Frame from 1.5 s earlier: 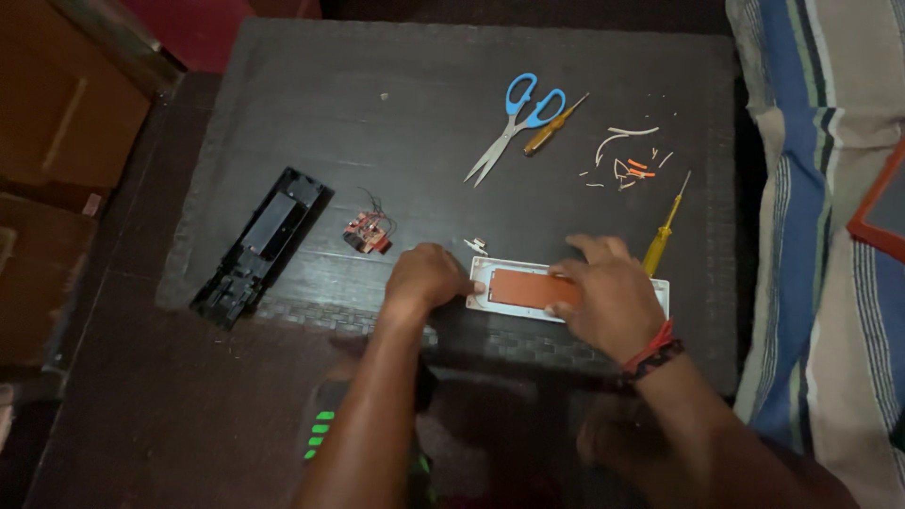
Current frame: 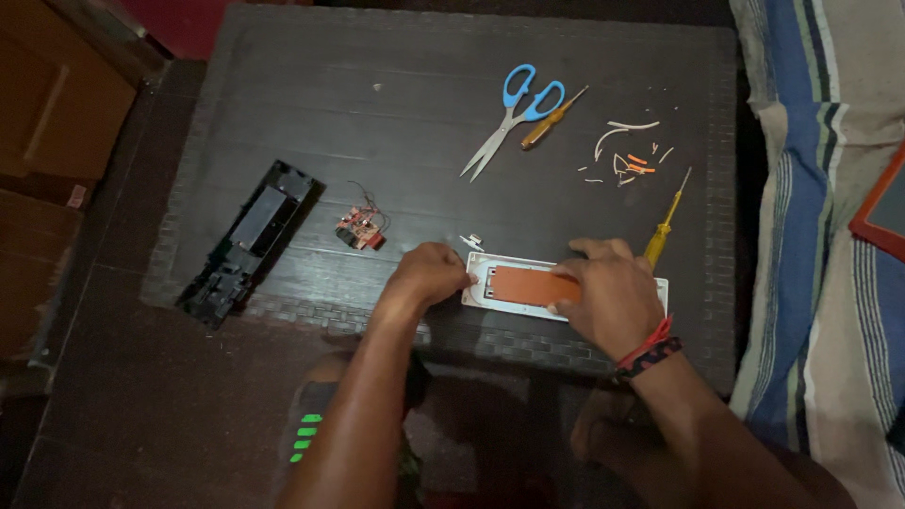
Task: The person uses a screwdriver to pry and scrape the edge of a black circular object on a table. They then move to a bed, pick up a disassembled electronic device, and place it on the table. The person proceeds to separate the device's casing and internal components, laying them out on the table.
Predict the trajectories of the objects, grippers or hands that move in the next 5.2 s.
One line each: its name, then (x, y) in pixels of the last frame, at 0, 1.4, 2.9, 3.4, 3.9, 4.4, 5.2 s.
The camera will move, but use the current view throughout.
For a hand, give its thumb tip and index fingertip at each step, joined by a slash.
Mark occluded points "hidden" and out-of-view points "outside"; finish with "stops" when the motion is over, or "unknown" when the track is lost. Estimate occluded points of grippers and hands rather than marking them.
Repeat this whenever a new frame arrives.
yellow screwdriver: (663, 229) (663, 229) (663, 229) (663, 229) (663, 229) (663, 229) (692, 188)
left hand: (474, 282)/(460, 277) (490, 289)/(454, 279) (494, 285)/(456, 272) (497, 284)/(456, 267) (495, 280)/(458, 276) (510, 270)/(466, 258) (515, 240)/(517, 223)
right hand: (555, 311)/(557, 273) (633, 277)/(659, 260) (618, 301)/(642, 290) (620, 306)/(623, 284) (610, 305)/(612, 275) (631, 271)/(639, 264) (699, 175)/(706, 166)

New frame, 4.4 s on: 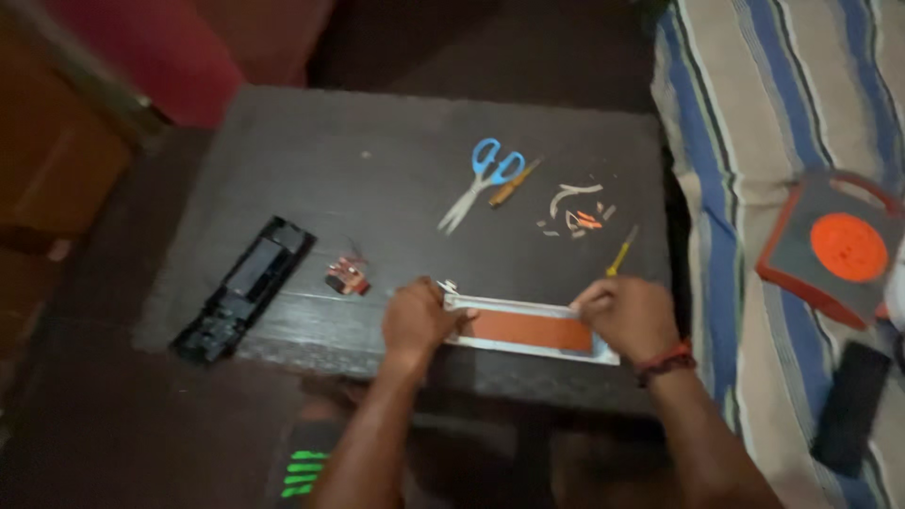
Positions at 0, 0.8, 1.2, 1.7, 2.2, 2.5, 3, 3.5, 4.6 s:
yellow screwdriver: (622, 253) (626, 234) (657, 235) (681, 226) (682, 270) (696, 293) (563, 309) (520, 294) (460, 279)
left hand: (477, 310)/(438, 301) (479, 282)/(480, 267) (576, 174)/(577, 155) (584, 166)/(588, 163) (566, 251)/(570, 245) (536, 322)/(538, 317) (514, 305)/(516, 292) (513, 307)/(512, 300) (485, 302)/(490, 307)
right hand: (580, 308)/(586, 302) (630, 228)/(635, 221) (650, 229)/(638, 214) (655, 227)/(639, 213) (634, 244)/(601, 228) (643, 274)/(623, 248) (545, 303)/(540, 286) (522, 316)/(519, 307) (497, 303)/(494, 301)

